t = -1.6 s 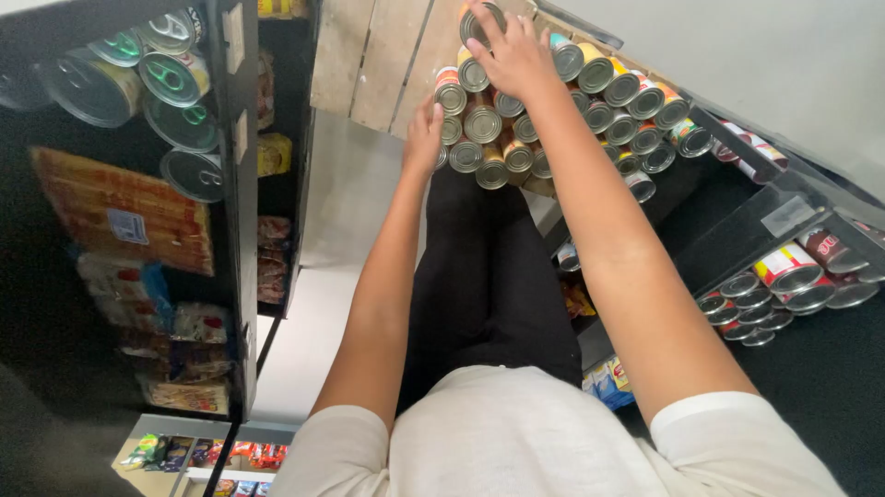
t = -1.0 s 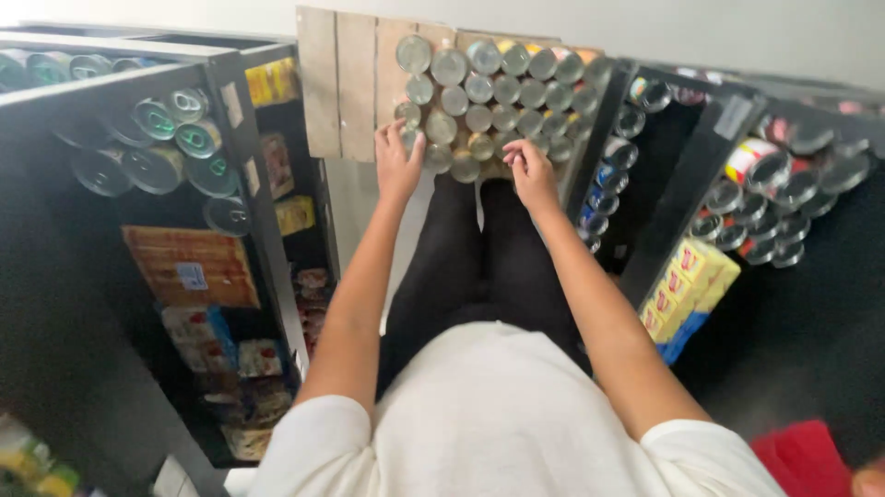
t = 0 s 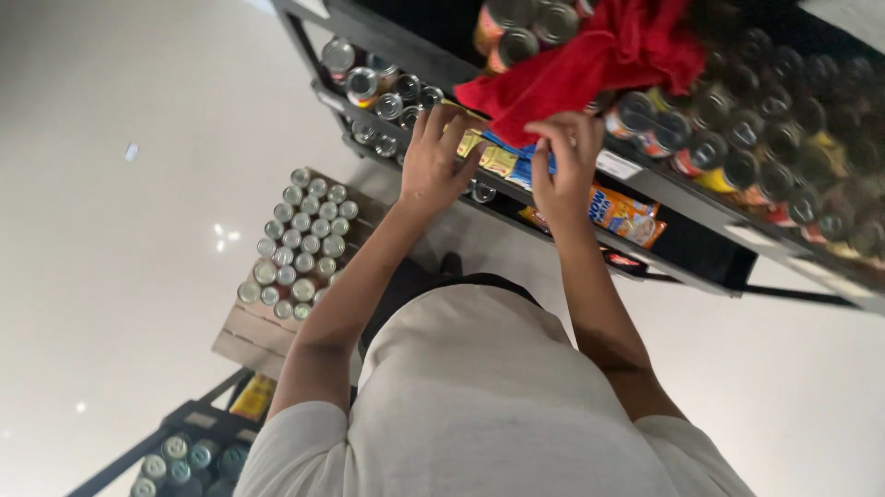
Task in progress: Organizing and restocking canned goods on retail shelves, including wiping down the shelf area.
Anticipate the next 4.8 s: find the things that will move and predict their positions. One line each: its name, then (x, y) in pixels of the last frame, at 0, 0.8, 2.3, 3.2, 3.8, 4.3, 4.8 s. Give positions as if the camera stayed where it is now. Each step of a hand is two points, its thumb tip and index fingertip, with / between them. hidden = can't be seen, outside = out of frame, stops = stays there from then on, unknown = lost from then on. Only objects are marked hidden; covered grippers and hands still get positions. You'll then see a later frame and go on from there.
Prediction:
red cloth: (595, 66) (583, 142) (837, 152) (798, 174) stops
wide orange-yellow can: hidden (505, 13) (505, 13) (505, 13) (508, 5) outside outside
left hand: (491, 145)/(480, 125) (564, 214)/(585, 200) (771, 228)/(863, 206) (580, 165)/(611, 124) (467, 53)/(491, 14) outside outside
right hand: (543, 135)/(523, 128) (610, 181)/(619, 167) (827, 211)/(855, 178) (656, 156)/(684, 133) (524, 117)/(564, 68) (489, 65)/(540, 10) (488, 48)/(548, 0)

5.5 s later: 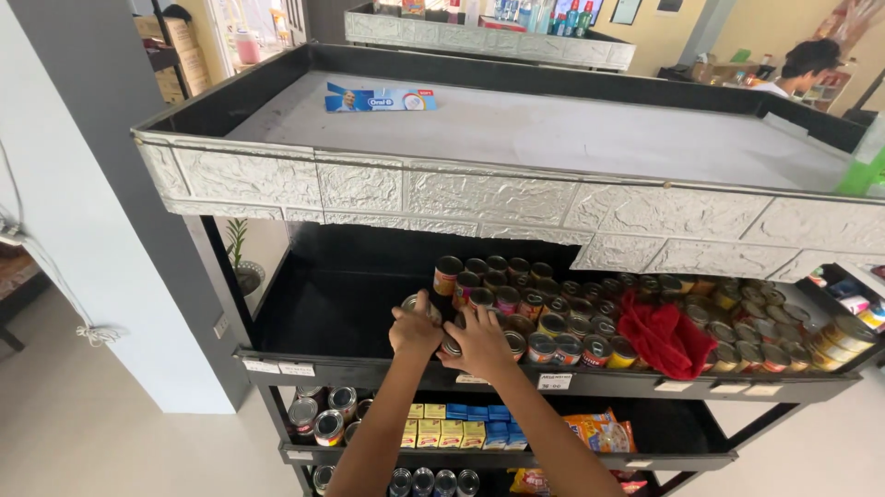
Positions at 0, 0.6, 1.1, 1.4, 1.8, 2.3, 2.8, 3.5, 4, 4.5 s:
wide orange-yellow can: (419, 306) (393, 301) (324, 325) (300, 381) outside outside outside outside outside outside
wide orange-yellow can: hidden (403, 342) (351, 362) (336, 419) outside outside outside hidden hidden outside
small orange-label can: (452, 345) (436, 344) (433, 324) (409, 330) (353, 452) outside outside outside outside outside
small yellow can: hidden hidden (411, 333) (397, 369) (367, 492) outside outside outside outside outside
small red-and-white can: hidden hidden (415, 304) (370, 334) (323, 486) outside outside outside outside outside
left hand: (434, 326)/(419, 289) (402, 310)/(378, 288) (327, 328)/(298, 317) (306, 395)/(264, 383) outside outside outside outside outside outside
right hand: (441, 361)/(449, 327) (423, 355)/(433, 328) (415, 333)/(427, 308) (428, 303)/(403, 313) (352, 420)/(373, 446) outside outside outside outside outside

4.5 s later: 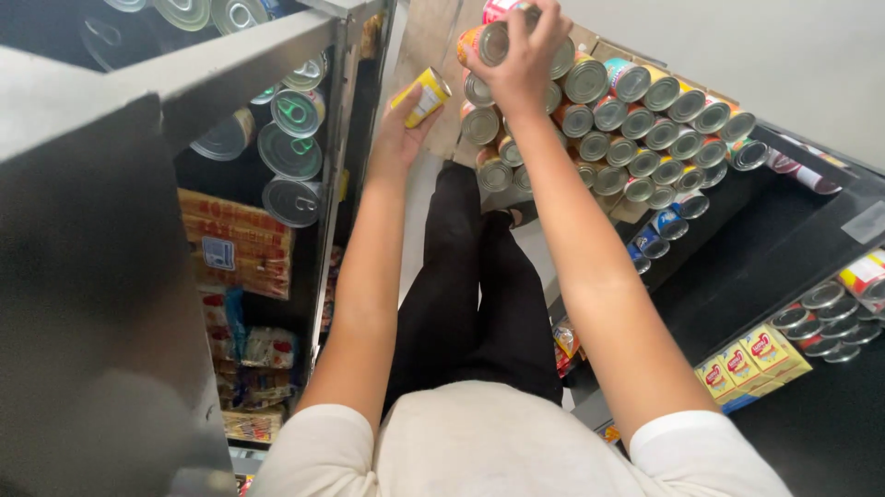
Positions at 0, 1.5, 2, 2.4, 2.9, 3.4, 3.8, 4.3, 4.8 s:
small orange-label can: (483, 46) (459, 12) (459, 12) (459, 12) (459, 12) hidden hidden hidden hidden
small yellow can: (420, 98) (437, 45) (434, 40) (434, 40) (434, 40) hidden hidden hidden hidden
left hand: (414, 91)/(415, 86) (428, 95)/(425, 32) (601, 265)/(636, 267) outside outside outside outside outside outside
right hand: (462, 51)/(500, 18) (510, 95)/(511, 62) (622, 299)/(624, 278) outside outside outside outside outside outside

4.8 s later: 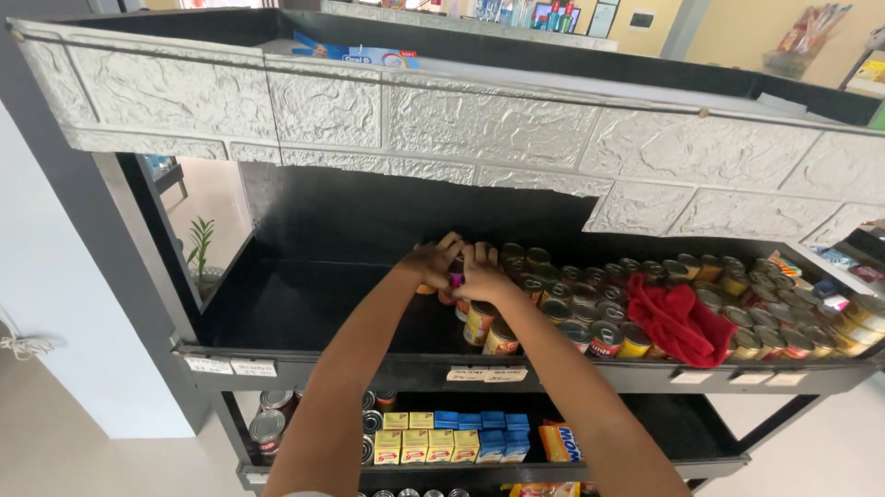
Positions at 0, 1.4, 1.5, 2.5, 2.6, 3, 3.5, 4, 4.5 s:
tall orange can: (426, 286) (398, 308) (398, 301) (372, 323) (375, 328) (394, 283) stops
small red and pink can: (456, 276) (427, 292) (425, 286) (401, 310) (404, 317) stops
left hand: (453, 295)/(463, 245) (431, 313)/(422, 277) (436, 304)/(426, 277) (395, 325)/(391, 301) (397, 333)/(396, 302) (400, 339)/(398, 300) (421, 324)/(396, 310) (408, 339)/(397, 308) (415, 339)/(401, 299)
right hand: (453, 293)/(465, 256) (447, 299)/(441, 278) (441, 285)/(439, 261) (430, 306)/(406, 283) (428, 315)/(403, 283) (425, 321)/(409, 291) (422, 308)/(407, 287) (420, 327)/(410, 296) (433, 321)/(412, 286)

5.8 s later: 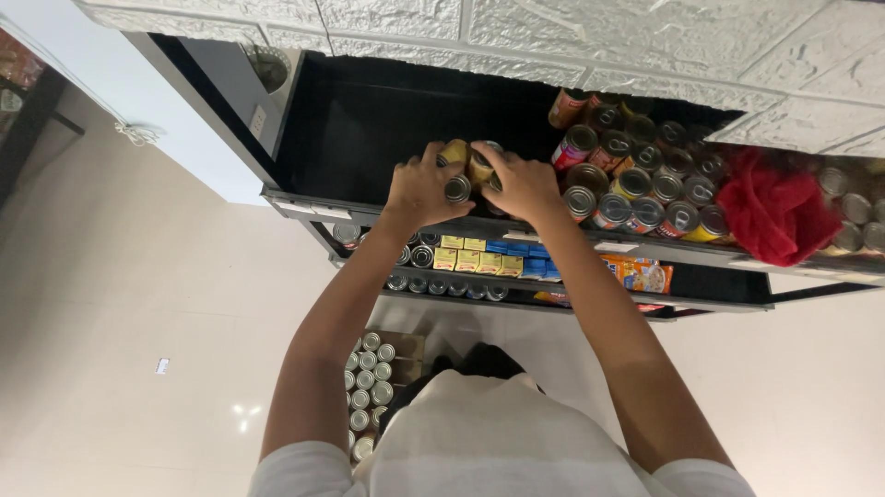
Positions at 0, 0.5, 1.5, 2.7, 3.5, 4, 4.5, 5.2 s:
tall orange can: (454, 152) (454, 151) (448, 154) (397, 154) (356, 454) outside outside outside
small red and pink can: (456, 191) (456, 191) (453, 186) (413, 208) (380, 475) outside outside outside
short yellow-label can: (483, 162) (484, 165) (481, 173) (461, 154) (351, 378) (359, 454) (350, 483) (364, 478)
small white-label can: hidden hidden hidden (474, 190) (380, 385) (379, 456) (366, 488) (379, 482)
left hand: (466, 206)/(457, 172) (465, 202)/(456, 172) (471, 200)/(445, 170) (408, 203)/(403, 181) outside/(368, 468) outside outside outside
right hand: (488, 185)/(478, 144) (483, 197)/(469, 162) (485, 194)/(467, 162) (461, 177)/(453, 143) (365, 386)/(331, 390) (370, 459)/(341, 466) (363, 482)/(334, 487) (378, 475)/(348, 475)

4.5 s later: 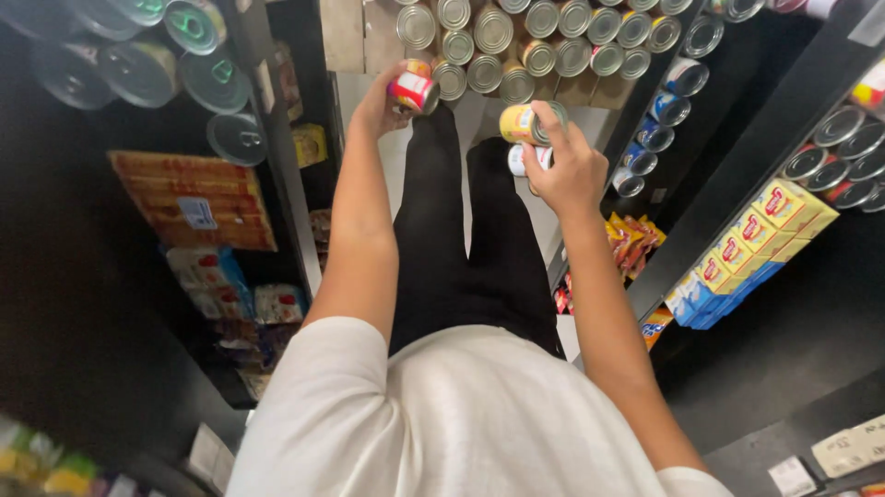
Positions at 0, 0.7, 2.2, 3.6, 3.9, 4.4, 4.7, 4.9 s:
tall orange can: (416, 69) (416, 60) (461, 62) stops
small red and pink can: (413, 92) (400, 78) (556, 146) (587, 136) (624, 102) (630, 88) (654, 81) (654, 81)
short yellow-label can: (531, 123) (514, 119) (555, 81) (555, 81) (555, 81) (555, 81) (555, 81) hidden
small white-label can: (527, 160) (512, 150) (576, 96) (573, 81) (573, 81) (573, 81) (573, 81) hidden
left hand: (401, 65)/(416, 80) (379, 56)/(403, 66) (554, 165)/(542, 137) (563, 153)/(579, 117) (589, 151)/(604, 118) (579, 140)/(585, 120) (599, 132)/(607, 109) (632, 132)/(644, 108)
right hand: (528, 145)/(537, 104) (514, 140)/(526, 99) (575, 100)/(551, 95) (586, 116)/(572, 136) (604, 108)/(619, 105) (604, 101)/(641, 69) (633, 127)/(650, 111) (671, 146)/(677, 129)

